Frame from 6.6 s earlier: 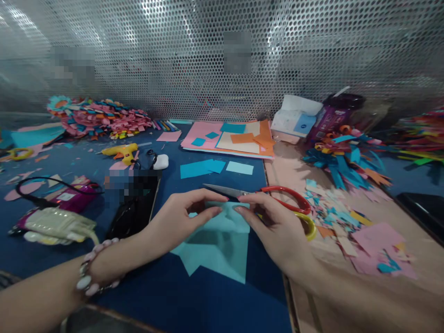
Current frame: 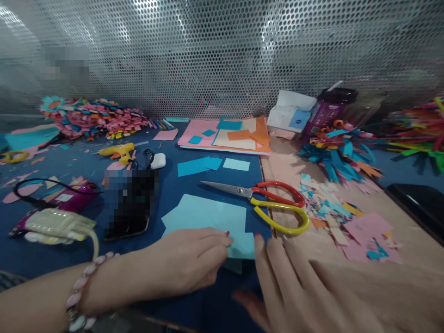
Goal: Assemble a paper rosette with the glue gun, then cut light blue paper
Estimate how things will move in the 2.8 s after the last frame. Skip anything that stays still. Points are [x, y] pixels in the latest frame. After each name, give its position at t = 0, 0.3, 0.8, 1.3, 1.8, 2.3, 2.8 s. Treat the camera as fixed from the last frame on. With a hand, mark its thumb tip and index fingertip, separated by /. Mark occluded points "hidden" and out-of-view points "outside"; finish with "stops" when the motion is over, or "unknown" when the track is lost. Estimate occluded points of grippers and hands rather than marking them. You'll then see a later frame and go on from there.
small light blue paper piece: [232, 246] [231, 224] [226, 219] [229, 222] [227, 232] [225, 232] [225, 227]
left hand: [219, 262]/[228, 262] [220, 230]/[219, 217] [222, 219]/[217, 205] [221, 226]/[217, 200] [219, 229]/[229, 220] [217, 225]/[226, 224] [218, 222]/[224, 219]
right hand: [255, 275]/[252, 242] [237, 216]/[235, 219] [232, 234]/[231, 201] [243, 203]/[232, 199] [242, 214]/[227, 203] [241, 221]/[228, 205] [248, 203]/[236, 199]

